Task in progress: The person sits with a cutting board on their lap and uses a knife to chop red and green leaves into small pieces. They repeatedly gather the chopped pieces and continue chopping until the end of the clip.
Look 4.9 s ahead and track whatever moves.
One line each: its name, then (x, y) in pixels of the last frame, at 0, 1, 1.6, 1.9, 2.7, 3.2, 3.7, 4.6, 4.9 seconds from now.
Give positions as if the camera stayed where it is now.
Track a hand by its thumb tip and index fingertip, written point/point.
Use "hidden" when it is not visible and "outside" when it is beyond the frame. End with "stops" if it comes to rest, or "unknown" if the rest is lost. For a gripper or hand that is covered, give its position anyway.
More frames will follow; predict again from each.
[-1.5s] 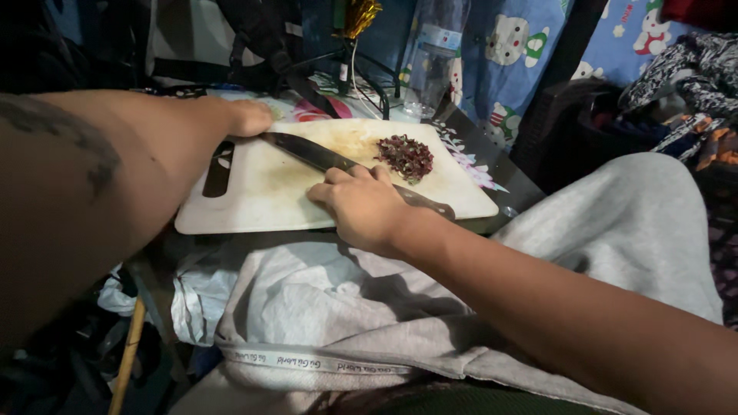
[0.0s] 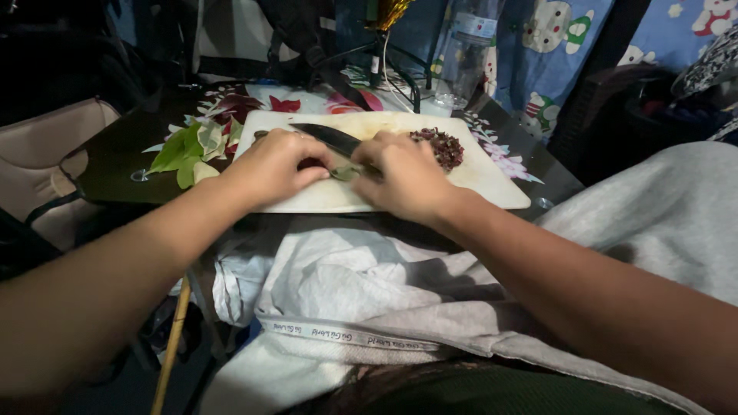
large kitchen knife: (355, 146) (355, 146) (355, 146) (355, 146) (355, 146) (355, 146) (355, 146) (391, 165) (396, 158)
left hand: (327, 177)/(335, 165) (336, 176)/(333, 167) (332, 184)/(337, 175) (334, 173)/(330, 170) (331, 181)/(337, 176) (339, 176)/(337, 168) (339, 176)/(338, 168) (325, 159)/(339, 160) (320, 163)/(340, 162)
right hand: (358, 187)/(358, 167) (366, 189)/(363, 186) (358, 183)/(358, 184) (354, 175)/(359, 175) (354, 183)/(352, 178) (355, 182)/(354, 180) (357, 177)/(351, 174) (376, 196)/(409, 149) (404, 159)/(428, 169)

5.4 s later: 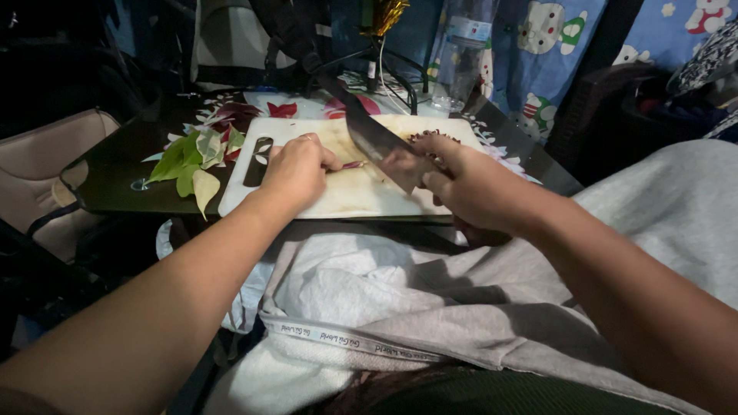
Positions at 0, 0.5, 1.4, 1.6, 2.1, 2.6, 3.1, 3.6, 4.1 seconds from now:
large kitchen knife: (409, 171) (419, 191) (415, 190) (412, 191) (416, 189) (414, 188) (429, 186) (403, 192) (402, 186)
right hand: (424, 180)/(417, 156) (448, 203)/(441, 198) (426, 203)/(414, 168) (423, 206)/(418, 186) (432, 206)/(436, 197) (431, 207)/(415, 179) (436, 198)/(419, 173) (408, 208)/(410, 191) (419, 202)/(411, 178)

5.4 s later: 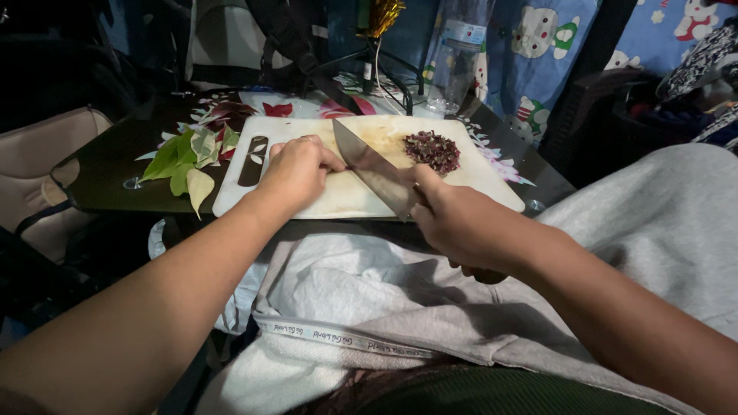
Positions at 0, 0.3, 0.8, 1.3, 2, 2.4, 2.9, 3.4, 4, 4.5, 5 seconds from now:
large kitchen knife: (401, 194) (392, 189) (402, 189) (468, 185) (406, 192) (394, 184) (419, 184) (415, 189) (401, 186) (407, 190) (462, 181)
left hand: (321, 169)/(339, 168) (321, 168)/(339, 167) (323, 169)/(340, 167) (328, 169)/(340, 164) (327, 168)/(342, 166) (325, 169)/(340, 166) (329, 166)/(341, 161) (328, 164)/(329, 127) (327, 163)/(329, 129) (327, 163)/(326, 133) (327, 162)/(324, 135)
right hand: (406, 208)/(405, 191) (396, 203)/(392, 181) (405, 198)/(404, 174) (481, 192)/(468, 171) (410, 206)/(405, 179) (402, 198)/(405, 170) (426, 199)/(415, 170) (424, 206)/(412, 181) (409, 205)/(400, 181) (410, 208)/(406, 178) (464, 196)/(459, 160)

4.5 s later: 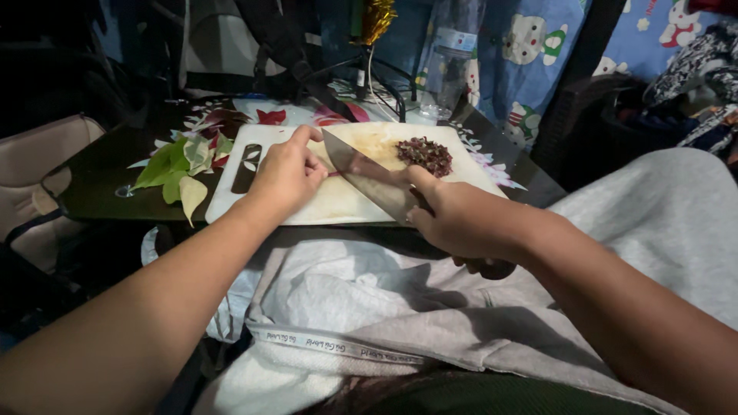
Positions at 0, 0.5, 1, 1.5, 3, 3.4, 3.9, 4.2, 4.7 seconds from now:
large kitchen knife: (400, 196) (455, 187) (394, 195) (376, 186) (402, 197) (388, 189) (398, 195) (415, 193) (416, 193)
left hand: (322, 171)/(320, 140) (322, 169)/(319, 143) (322, 170)/(319, 145) (322, 170)/(320, 146) (326, 172)/(328, 155) (326, 171)/(326, 156) (324, 172)/(324, 155) (322, 172)/(329, 153) (321, 171)/(329, 147)
right hand: (403, 214)/(399, 184) (457, 201)/(452, 166) (391, 209)/(396, 192) (394, 205)/(394, 192) (402, 214)/(397, 179) (396, 209)/(395, 189) (417, 215)/(404, 185) (413, 206)/(407, 177) (428, 210)/(420, 183)

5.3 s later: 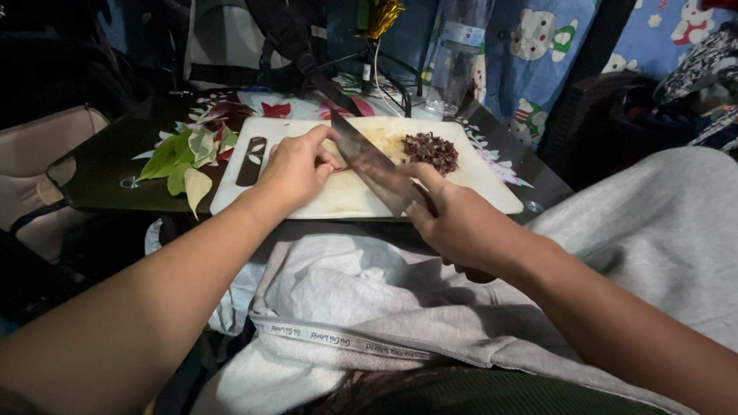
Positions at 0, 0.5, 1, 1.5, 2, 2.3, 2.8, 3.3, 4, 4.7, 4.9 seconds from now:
large kitchen knife: (404, 190) (383, 182) (402, 191) (446, 185) (403, 191) (396, 191) (403, 193) (449, 184) (399, 192) (381, 180) (375, 175)
right hand: (402, 209)/(399, 179) (396, 194)/(387, 170) (415, 208)/(410, 181) (448, 201)/(442, 164) (398, 207)/(396, 177) (404, 207)/(389, 177) (412, 210)/(401, 187) (450, 195)/(441, 166) (402, 213)/(391, 176) (395, 193)/(379, 170) (417, 188)/(369, 162)

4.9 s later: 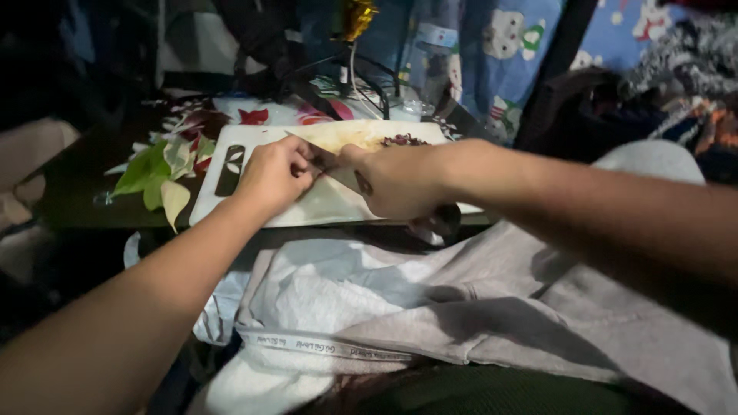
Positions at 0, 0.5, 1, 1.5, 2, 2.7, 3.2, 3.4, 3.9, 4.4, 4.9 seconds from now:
large kitchen knife: (353, 180) (368, 178) (385, 190) (422, 177) (378, 197) (393, 193) (418, 180) (382, 193) (357, 192) (398, 188) (393, 190)
left hand: (312, 174)/(308, 157) (319, 172)/(310, 150) (314, 173)/(308, 154) (316, 175)/(308, 152) (314, 174)/(305, 154) (315, 174)/(307, 160) (312, 172)/(305, 152) (312, 174)/(305, 154) (311, 175)/(301, 149) stops
right hand: (395, 191)/(347, 167) (371, 189)/(355, 162) (391, 203)/(380, 172) (421, 191)/(417, 159) (369, 213)/(365, 178) (392, 208)/(385, 179) (417, 194)/(409, 160) (384, 212)/(373, 176) (373, 210)/(357, 180) (398, 201)/(385, 167) (392, 206)/(384, 174)

